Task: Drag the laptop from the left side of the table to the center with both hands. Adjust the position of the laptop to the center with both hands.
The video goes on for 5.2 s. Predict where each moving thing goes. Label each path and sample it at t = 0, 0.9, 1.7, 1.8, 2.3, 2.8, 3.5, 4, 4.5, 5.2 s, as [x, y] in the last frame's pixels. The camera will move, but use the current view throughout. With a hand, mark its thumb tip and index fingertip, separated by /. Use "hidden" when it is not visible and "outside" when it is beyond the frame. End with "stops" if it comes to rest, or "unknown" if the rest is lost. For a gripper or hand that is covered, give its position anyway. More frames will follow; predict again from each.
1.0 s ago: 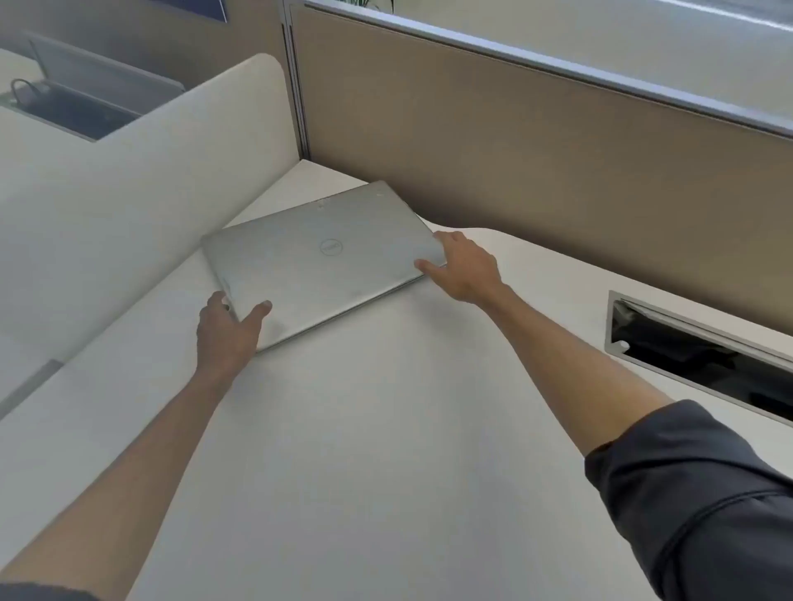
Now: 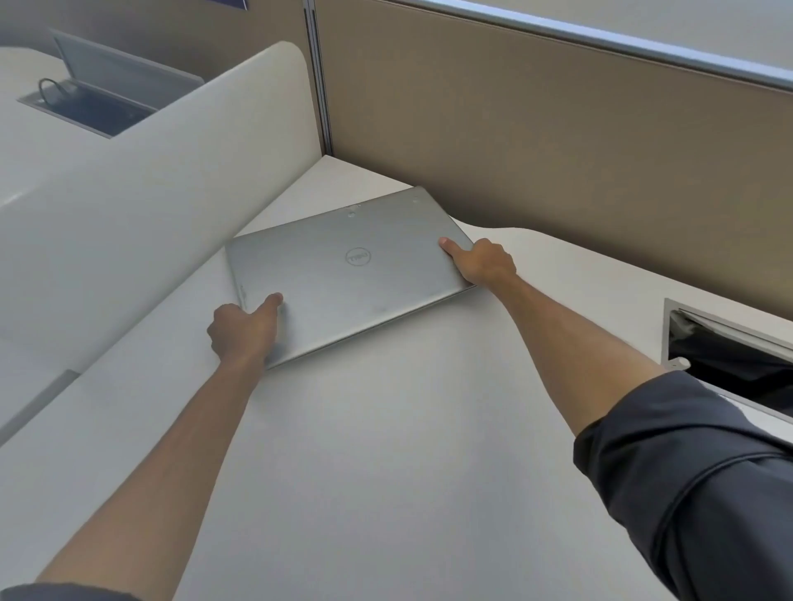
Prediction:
silver Dell laptop: [352, 266] [395, 337] [458, 452] [468, 469] [513, 551] outside outside outside outside outside
left hand: [275, 292]/[255, 320] [295, 368]/[275, 380] [337, 484]/[312, 491] [343, 505]/[318, 511] [376, 599]/outside outside outside outside outside [477, 571]/[463, 542]
right hand: [444, 237]/[471, 259] [513, 314]/[519, 344] [605, 437]/[603, 464] [617, 452]/[616, 478] [681, 531]/[679, 560] [731, 597]/outside outside [699, 600]/[714, 568] outside/[703, 596] outside

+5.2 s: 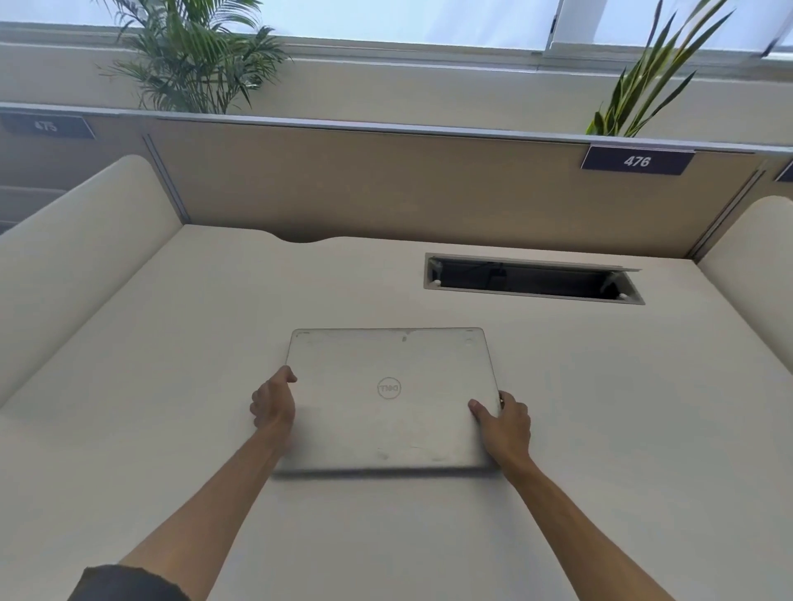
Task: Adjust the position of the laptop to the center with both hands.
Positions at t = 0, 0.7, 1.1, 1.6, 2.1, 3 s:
silver Dell laptop: [388, 397] [399, 393] [398, 391] stops
left hand: [291, 379]/[296, 386] [310, 367]/[312, 378] [311, 372]/[313, 384] [335, 434]/[291, 385] [322, 459]/[291, 392] [324, 451]/[291, 392]
right hand: [472, 403]/[495, 397] [483, 409]/[508, 407] [479, 411]/[510, 404] [460, 470]/[514, 410] [459, 468]/[513, 409] [460, 457]/[513, 409]

